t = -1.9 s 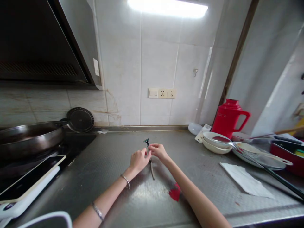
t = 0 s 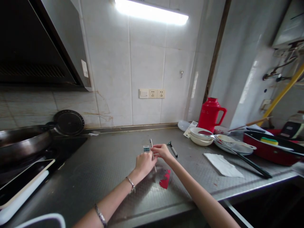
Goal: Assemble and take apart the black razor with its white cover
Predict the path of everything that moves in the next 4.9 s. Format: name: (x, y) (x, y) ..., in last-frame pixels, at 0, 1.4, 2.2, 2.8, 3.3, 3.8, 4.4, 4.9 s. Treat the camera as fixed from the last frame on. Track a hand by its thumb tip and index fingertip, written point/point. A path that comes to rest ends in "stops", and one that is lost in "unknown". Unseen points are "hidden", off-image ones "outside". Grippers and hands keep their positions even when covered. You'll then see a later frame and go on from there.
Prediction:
white toothbrush: (153, 155) (178, 151) stops
clear razor blade case: (146, 149) (146, 148) (158, 154) (183, 145) (183, 148) stops
left hand: (156, 156)/(152, 158) (145, 152)/(145, 147) (157, 160)/(156, 151) (146, 149)/(145, 148) (140, 148)/(140, 149) (124, 148)/(126, 150) (121, 151)/(120, 148) (120, 154)/(122, 152)
right hand: (150, 148)/(151, 148) (179, 143)/(182, 146) (161, 162)/(158, 152) (186, 149)/(181, 143) (186, 152)/(181, 145) (179, 142)/(176, 140) (158, 151)/(156, 150) (159, 151)/(157, 149)

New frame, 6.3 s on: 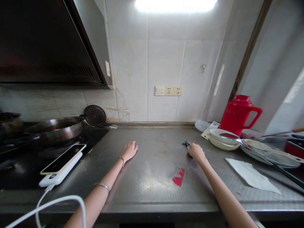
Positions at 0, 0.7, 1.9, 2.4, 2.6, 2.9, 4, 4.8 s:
black razor: (189, 149) (170, 137) (148, 148) stops
white toothbrush: (197, 153) (197, 153) (197, 153) (197, 153) (197, 153) (196, 153) (179, 151) (156, 150)
left hand: (137, 146)/(136, 143) (138, 139)/(138, 141) (148, 146)/(147, 148) (150, 145)/(147, 148) (149, 147)/(146, 150) (149, 149)/(146, 152) (148, 148)/(146, 151) (146, 147)/(146, 150)
right hand: (191, 150)/(190, 150) (173, 140)/(172, 142) (162, 145)/(161, 148) (164, 145)/(161, 146) (171, 142)/(169, 142) (191, 146)/(192, 146) (179, 147)/(180, 151) (156, 145)/(158, 148)

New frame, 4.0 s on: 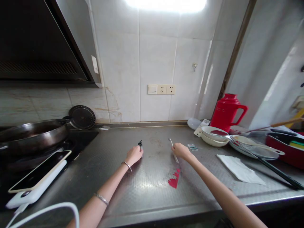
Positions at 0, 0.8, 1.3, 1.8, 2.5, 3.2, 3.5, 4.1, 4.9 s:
white toothbrush: (174, 151) (150, 152) stops
clear razor blade case: (193, 148) (193, 148) (193, 148) (194, 146) (190, 145) (156, 147) stops
left hand: (142, 150)/(140, 153) (140, 150)/(140, 152) (137, 146)/(137, 149) (137, 147)/(138, 150) (138, 148)/(138, 151) (137, 149)/(138, 151) (143, 149)/(139, 152) (143, 152)/(141, 154) (139, 147)/(138, 151)
right hand: (173, 147)/(174, 151) (151, 146)/(153, 149) (188, 146)/(183, 141) (197, 150)/(189, 141) (191, 148)/(185, 139) (158, 150)/(154, 141) (157, 150)/(153, 140) (151, 150)/(153, 153) (156, 144)/(157, 147)

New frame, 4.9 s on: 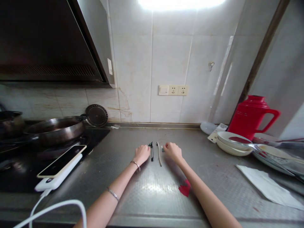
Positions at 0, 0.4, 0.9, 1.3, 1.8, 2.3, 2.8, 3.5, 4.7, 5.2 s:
black razor: (152, 152) (152, 152) (152, 152) (152, 152) (152, 150) (149, 148) (144, 148) (145, 149) (144, 145) (150, 148)
left hand: (149, 147)/(147, 151) (142, 146)/(140, 142) (142, 147)/(140, 143) (142, 143)/(141, 143) (155, 149)/(152, 149) (150, 143)/(150, 149) (147, 144)/(148, 147) (148, 143)/(149, 146) (146, 139)/(148, 142) (153, 142)/(154, 146)
right hand: (165, 146)/(166, 149) (175, 147)/(174, 144) (175, 147)/(174, 144) (176, 147)/(173, 145) (176, 147)/(174, 144) (176, 146)/(173, 145) (176, 147)/(174, 145) (175, 146)/(173, 145) (175, 146)/(174, 145) (173, 143)/(174, 143)

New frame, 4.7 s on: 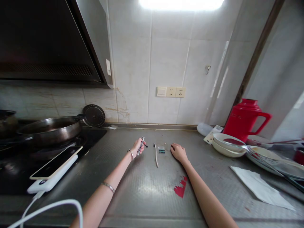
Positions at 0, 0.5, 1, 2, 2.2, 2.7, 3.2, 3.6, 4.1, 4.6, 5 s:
black razor: (141, 146) (147, 150) (149, 151) (151, 148) (151, 148) (152, 147) stops
white toothbrush: (156, 155) (156, 155) (156, 154) (163, 139) (162, 141) (164, 142) stops
left hand: (143, 140)/(145, 144) (150, 144)/(151, 147) (152, 145)/(153, 148) (155, 147)/(153, 146) (156, 148)/(154, 147) (157, 148)/(154, 148) stops
right hand: (172, 148)/(171, 146) (170, 145)/(171, 144) (156, 156)/(158, 158) (167, 141)/(165, 142) (167, 142)/(164, 143) (168, 142)/(166, 143) (169, 144)/(166, 144) stops

